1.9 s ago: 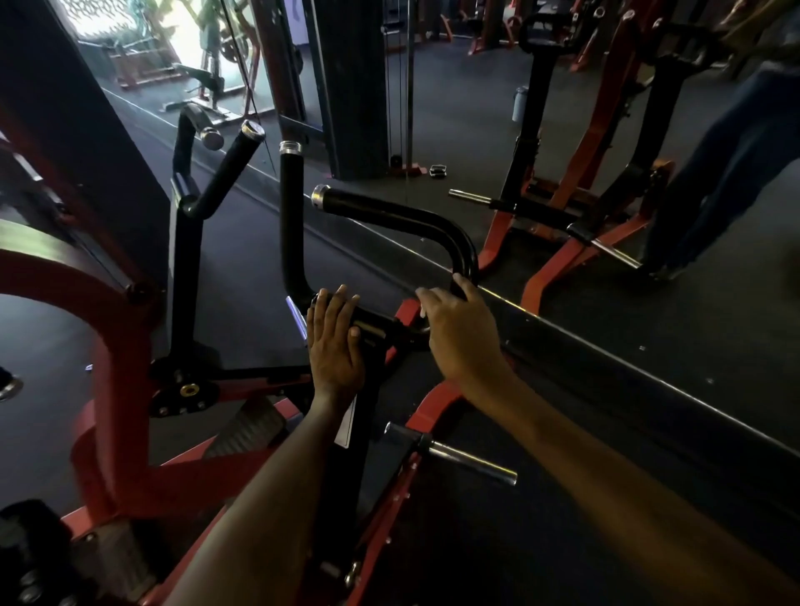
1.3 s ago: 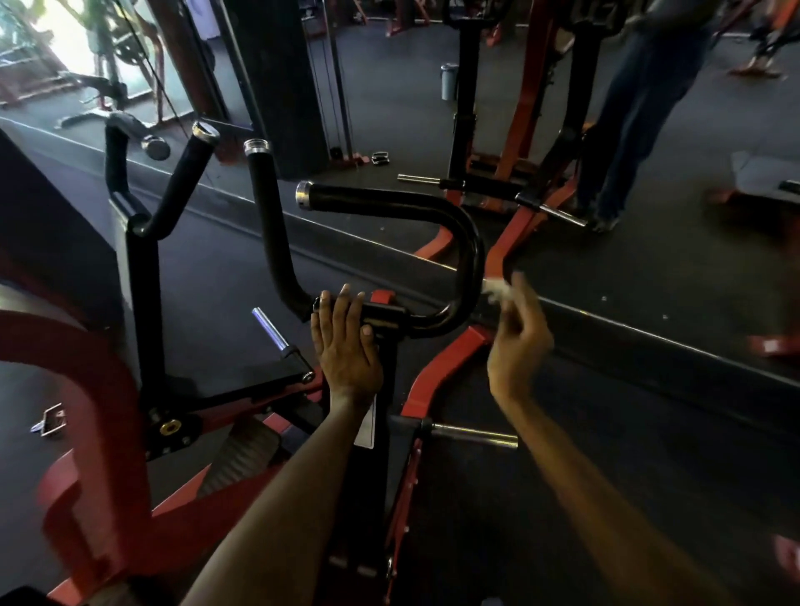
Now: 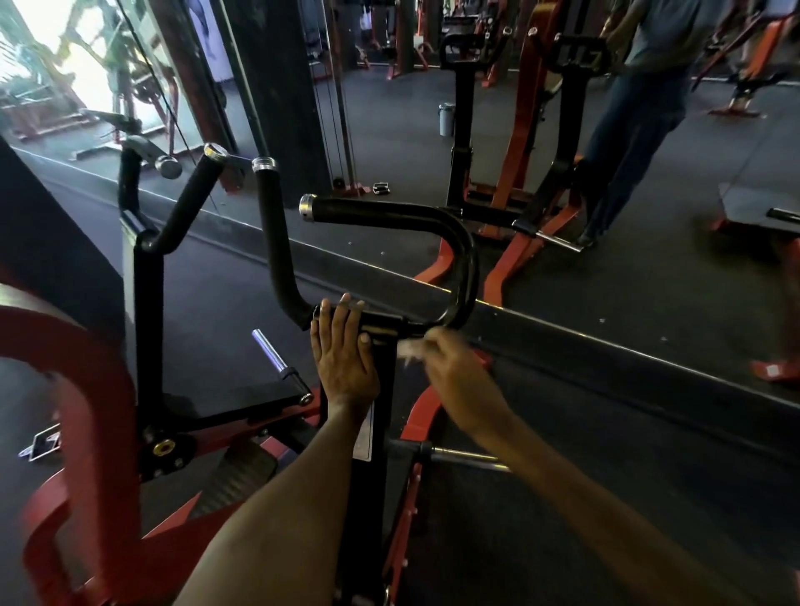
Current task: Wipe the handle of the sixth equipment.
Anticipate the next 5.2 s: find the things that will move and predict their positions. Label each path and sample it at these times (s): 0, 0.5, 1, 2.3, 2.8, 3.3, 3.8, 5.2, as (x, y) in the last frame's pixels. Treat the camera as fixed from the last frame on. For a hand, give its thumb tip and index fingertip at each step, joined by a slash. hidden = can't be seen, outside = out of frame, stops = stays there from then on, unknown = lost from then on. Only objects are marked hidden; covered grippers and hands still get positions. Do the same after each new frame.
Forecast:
crumpled white wipe: (410, 350) (456, 283) (404, 353) (455, 289) (467, 273) (404, 239) (360, 220) (449, 226)
right hand: (417, 354)/(411, 346) (451, 320)/(449, 291) (400, 378)/(398, 359) (460, 298)/(451, 284) (480, 282)/(471, 270) (428, 231)/(410, 227) (381, 225)/(367, 224) (468, 234)/(457, 213)

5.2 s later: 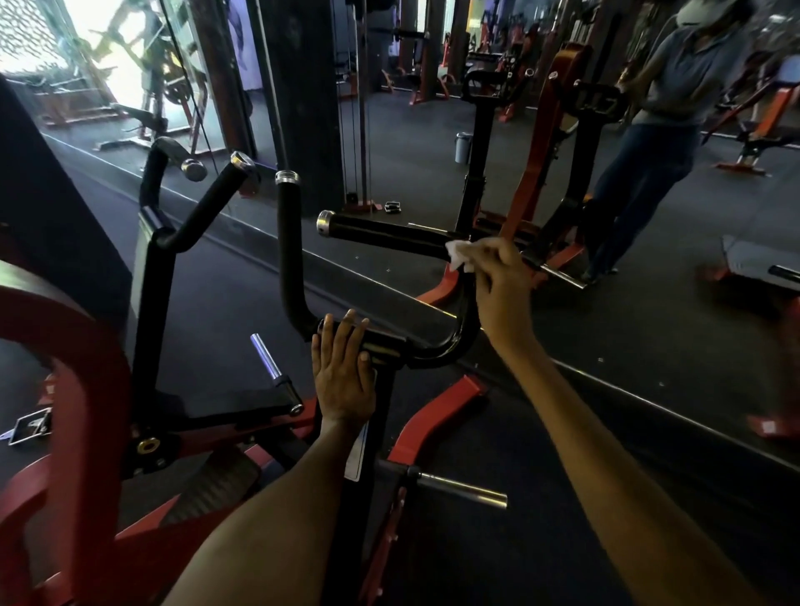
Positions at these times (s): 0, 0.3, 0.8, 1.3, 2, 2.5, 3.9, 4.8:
crumpled white wipe: (460, 255) (454, 327) (426, 335) (411, 346) (472, 349) (400, 374) (261, 175) (293, 177)
left hand: (362, 345)/(360, 318) (360, 346)/(360, 317) (359, 346)/(360, 318) (360, 346)/(361, 318) (360, 349)/(359, 319) (340, 370)/(332, 328) outside outside
right hand: (478, 264)/(468, 243) (465, 325)/(461, 306) (439, 343)/(428, 332) (415, 369)/(409, 360) (459, 367)/(457, 351) (386, 379)/(384, 369) (278, 210)/(275, 206) (297, 189)/(301, 179)

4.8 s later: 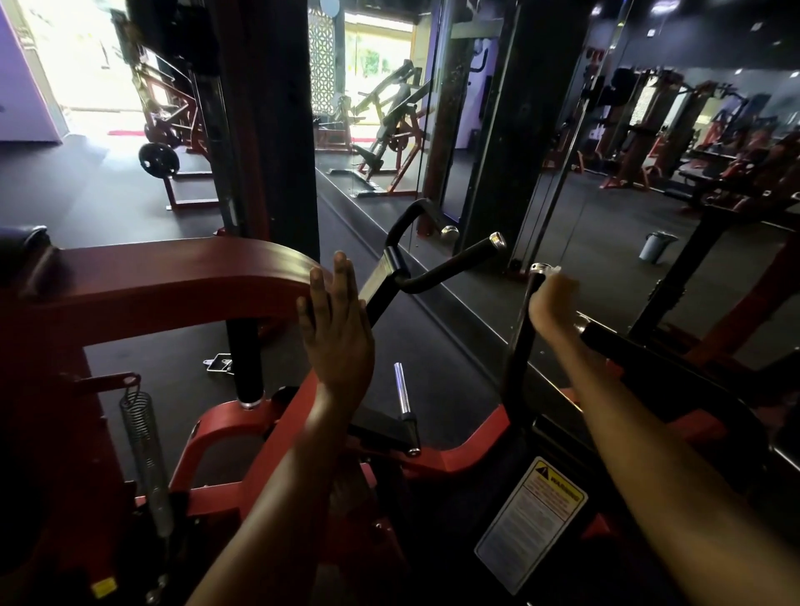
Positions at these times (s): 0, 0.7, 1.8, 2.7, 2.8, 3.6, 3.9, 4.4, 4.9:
crumpled white wipe: (550, 271) hidden (510, 342) hidden hidden (511, 335) (503, 348) (531, 333) (522, 369)
left hand: (350, 300)/(335, 259) (354, 300)/(334, 259) (349, 304)/(338, 263) (360, 322)/(332, 288) (361, 326)/(330, 295) (366, 328)/(332, 298) (359, 292)/(318, 261) (354, 293)/(322, 260) (357, 297)/(325, 263)
right hand: (551, 284)/(554, 274) (531, 364)/(526, 366) (515, 353)/(513, 355) (523, 357)/(517, 357) (514, 395)/(507, 395) (516, 346)/(510, 344) (513, 356)/(502, 350) (539, 354)/(523, 341) (529, 379)/(523, 372)

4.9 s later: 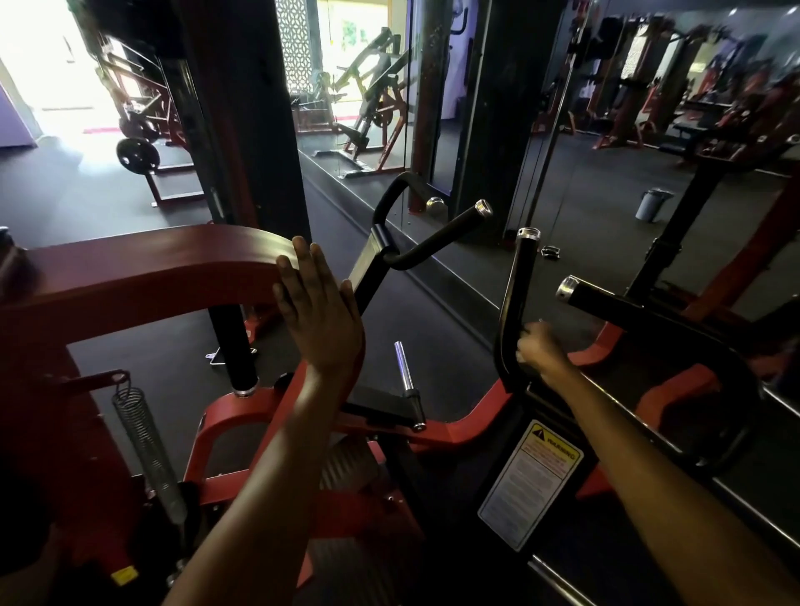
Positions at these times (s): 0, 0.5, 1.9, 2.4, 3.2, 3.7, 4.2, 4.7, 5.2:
crumpled white wipe: (514, 335) (507, 375) (526, 353) (505, 298) (494, 250) (530, 237) (539, 287) (525, 330) (521, 300)
right hand: (522, 345)/(516, 339) (524, 404)/(509, 379) (527, 345)/(518, 350) (517, 323)/(505, 316) (513, 267)/(505, 255) (531, 257)/(522, 241) (530, 275)/(516, 285) (522, 326)/(509, 339) (528, 248)/(523, 251)

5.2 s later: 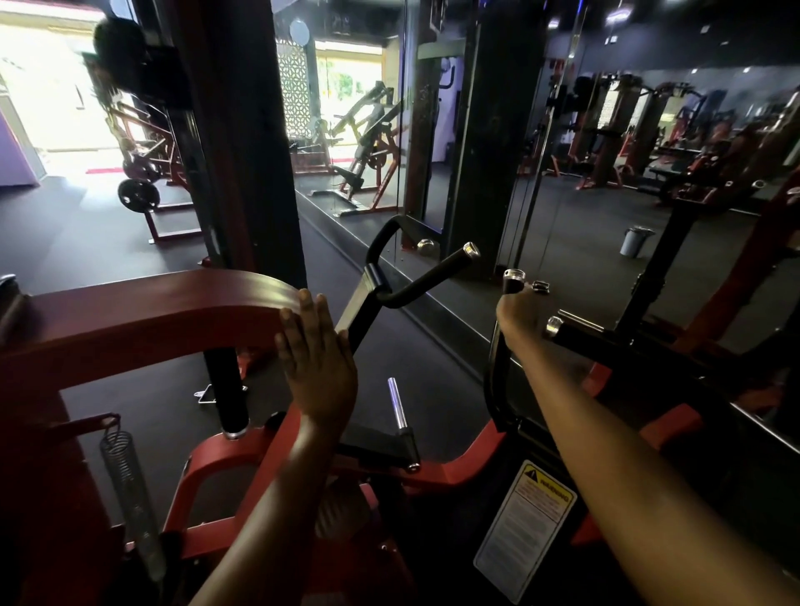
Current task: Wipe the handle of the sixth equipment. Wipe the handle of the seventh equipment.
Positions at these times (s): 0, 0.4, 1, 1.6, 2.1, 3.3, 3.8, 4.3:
crumpled white wipe: (510, 340) (505, 315) (499, 277) (489, 335) (515, 397) outside hidden hidden
left hand: (332, 330)/(304, 297) (335, 331)/(305, 299) (335, 333)/(306, 299) (337, 334)/(310, 300) (338, 335)/(311, 300) outside unknown
right hand: (514, 290)/(510, 292) (513, 321)/(501, 333) (508, 284)/(505, 285) (491, 357)/(484, 364) (516, 397)/(510, 388) outside unknown

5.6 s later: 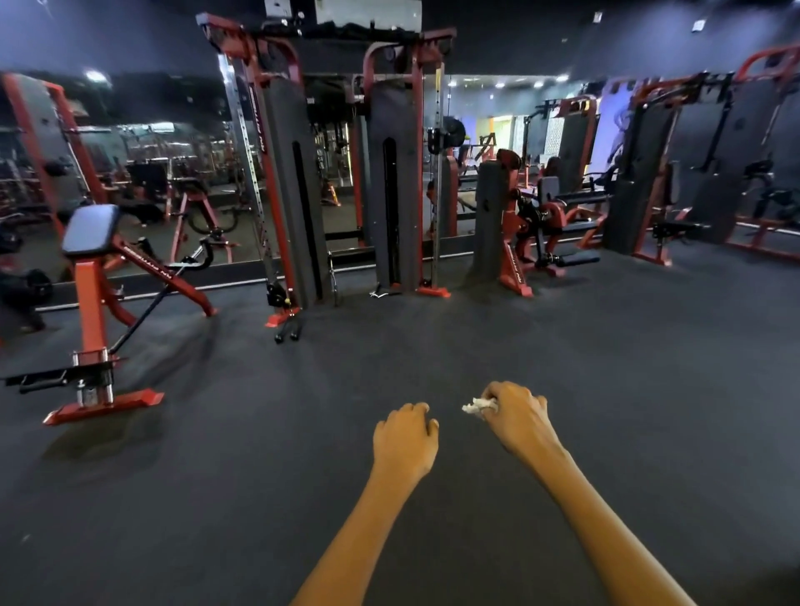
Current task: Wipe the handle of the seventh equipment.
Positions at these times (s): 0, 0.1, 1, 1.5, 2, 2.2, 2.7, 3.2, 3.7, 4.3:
crumpled white wipe: (479, 406) (467, 365) (432, 237) (427, 214) (421, 200) (419, 195) (421, 174) (430, 152) (430, 126) (426, 130)
left hand: (433, 407)/(426, 397) (429, 368)/(423, 362) (414, 235)/(412, 235) (412, 215)/(410, 216) (409, 201)/(409, 201) (408, 193)/(407, 194) (409, 183)/(409, 184) (418, 167)/(420, 164) (433, 136)/(434, 130) (435, 138)/(434, 132)
right hand: (483, 394)/(482, 397) (473, 359)/(471, 361) (433, 232)/(433, 233) (429, 211)/(429, 212) (423, 198)/(422, 198) (420, 191)/(420, 193) (421, 174)/(422, 175) (430, 152)/(430, 150) (430, 128)/(431, 125) (426, 134)/(428, 132)

